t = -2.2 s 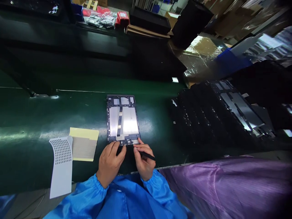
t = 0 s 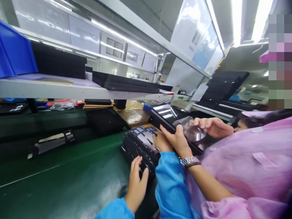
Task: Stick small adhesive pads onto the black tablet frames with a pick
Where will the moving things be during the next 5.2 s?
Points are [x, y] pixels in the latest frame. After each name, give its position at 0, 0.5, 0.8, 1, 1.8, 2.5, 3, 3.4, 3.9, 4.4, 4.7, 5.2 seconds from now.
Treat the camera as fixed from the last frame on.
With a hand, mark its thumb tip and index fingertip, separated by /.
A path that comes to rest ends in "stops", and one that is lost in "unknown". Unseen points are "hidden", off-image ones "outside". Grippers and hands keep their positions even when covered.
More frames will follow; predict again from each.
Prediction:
black tablet frame with silver plate: [148, 136] [136, 147] [100, 196] [92, 203] [81, 199] [81, 199] [81, 199] [82, 194] [78, 187] [80, 187] stops
black pick tool: [115, 164] [150, 145] [115, 199] [108, 205] [80, 215] outside [68, 212] [92, 196] [90, 203] [96, 202] [96, 204] [96, 205]
left hand: [144, 168]/[141, 157] [134, 171]/[123, 157] outside/[76, 208] outside outside outside outside outside outside outside outside outside
right hand: [174, 125]/[159, 127] [157, 135]/[152, 136] [110, 203]/[109, 198] [101, 211]/[103, 202] outside outside outside [86, 203]/[88, 200] [83, 214]/[84, 212] [88, 213]/[89, 211] [88, 215]/[90, 213] [88, 215]/[90, 215]

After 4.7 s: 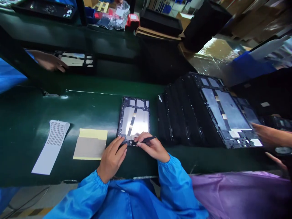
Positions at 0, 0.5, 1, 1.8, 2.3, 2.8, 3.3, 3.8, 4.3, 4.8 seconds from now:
black pick tool: [146, 140] [146, 141] [145, 140] [141, 136] [140, 138] [125, 130] [103, 129] [136, 132] [153, 139] [153, 140]
left hand: [124, 150]/[129, 144] [124, 150]/[129, 143] [123, 149]/[129, 144] [123, 149]/[128, 144] [123, 150]/[128, 144] [102, 150]/[102, 143] [101, 151]/[101, 144] [101, 151]/[102, 143] [125, 148]/[127, 139] [125, 148]/[127, 139]
right hand: [139, 144]/[139, 143] [138, 143]/[138, 143] [137, 143]/[138, 143] [136, 141]/[135, 141] [134, 143]/[133, 143] [118, 135]/[117, 133] [96, 136]/[98, 134] [126, 138]/[127, 135] [146, 144]/[146, 143] [144, 145]/[145, 145]

